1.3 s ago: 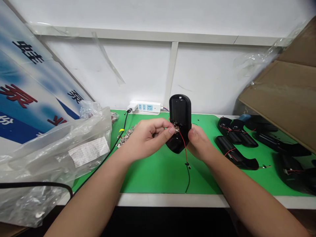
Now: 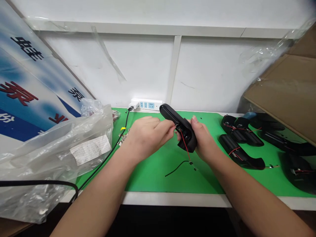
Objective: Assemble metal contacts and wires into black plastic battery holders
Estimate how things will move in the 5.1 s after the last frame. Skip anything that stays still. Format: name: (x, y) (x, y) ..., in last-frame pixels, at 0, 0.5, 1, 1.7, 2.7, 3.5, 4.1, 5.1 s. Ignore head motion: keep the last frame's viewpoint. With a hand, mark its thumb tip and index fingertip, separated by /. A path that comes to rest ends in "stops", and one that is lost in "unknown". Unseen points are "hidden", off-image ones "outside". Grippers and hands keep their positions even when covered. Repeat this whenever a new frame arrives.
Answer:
black plastic battery holder with wires: (181, 128) (181, 128) (181, 126) (186, 129) (188, 125) (187, 130) (185, 131) (184, 120)
short red wire with metal contact: hidden hidden hidden hidden (180, 128) (172, 131) (166, 126) (175, 124)
left hand: (172, 127)/(168, 129) (172, 127)/(169, 128) (174, 127)/(172, 126) (180, 136)/(173, 142) (181, 127)/(181, 139) (173, 134)/(175, 137) (169, 128)/(166, 136) (178, 127)/(172, 138)
right hand: (191, 115)/(178, 138) (191, 115)/(178, 138) (188, 122)/(177, 127) (197, 134)/(181, 121) (203, 114)/(180, 132) (196, 116)/(180, 134) (195, 121)/(175, 132) (190, 137)/(176, 115)

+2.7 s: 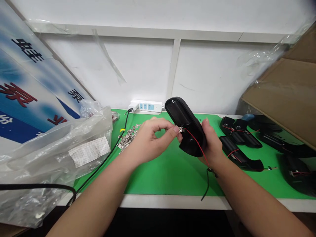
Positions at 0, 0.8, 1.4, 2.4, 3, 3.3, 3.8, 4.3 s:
black plastic battery holder with wires: (188, 127) (186, 132) (184, 133) (184, 122) (184, 121) (183, 121) (181, 127) (181, 127)
short red wire with metal contact: (179, 130) (171, 133) (165, 128) (175, 126) (174, 125) (174, 125) (166, 134) (157, 144)
left hand: (181, 129)/(180, 141) (173, 135)/(175, 139) (169, 130)/(166, 138) (178, 129)/(171, 140) (177, 128)/(173, 139) (175, 127)/(167, 139) (177, 133)/(170, 141) (173, 137)/(172, 149)
right hand: (202, 116)/(180, 133) (195, 119)/(179, 136) (194, 123)/(174, 134) (190, 139)/(176, 117) (190, 135)/(171, 120) (189, 139)/(175, 118) (181, 149)/(182, 116) (185, 149)/(181, 118)

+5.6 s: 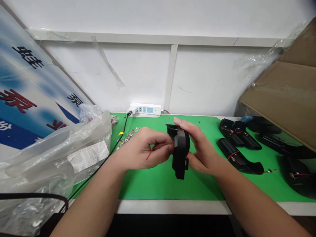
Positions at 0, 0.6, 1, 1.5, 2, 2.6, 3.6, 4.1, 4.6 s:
black plastic battery holder with wires: (180, 148) (184, 144) (190, 139) (190, 139) (190, 135) (177, 131) hidden hidden (169, 146)
short red wire with metal contact: (151, 152) (166, 142) (177, 136) (178, 135) (179, 129) hidden hidden hidden hidden
left hand: (172, 151)/(166, 158) (177, 148)/(172, 154) (185, 153)/(162, 155) (187, 150)/(167, 155) (182, 138)/(170, 148) (157, 114)/(165, 125) unknown
right hand: (178, 162)/(181, 125) (172, 160)/(176, 127) (174, 163)/(178, 126) (175, 163)/(178, 126) (174, 155)/(179, 123) (167, 150)/(182, 125) unknown

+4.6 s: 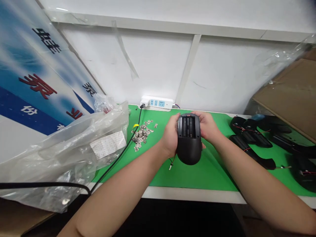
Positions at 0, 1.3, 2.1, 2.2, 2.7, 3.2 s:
left hand: (181, 113)/(200, 129) (187, 121)/(198, 130) (192, 124)/(197, 131) (192, 124)/(197, 131) (191, 121)/(200, 133) (186, 122)/(187, 130)
right hand: (186, 114)/(188, 118) (193, 126)/(190, 127) (191, 127)/(192, 122) (191, 128)/(191, 122) (194, 122)/(199, 131) (193, 124)/(198, 131)

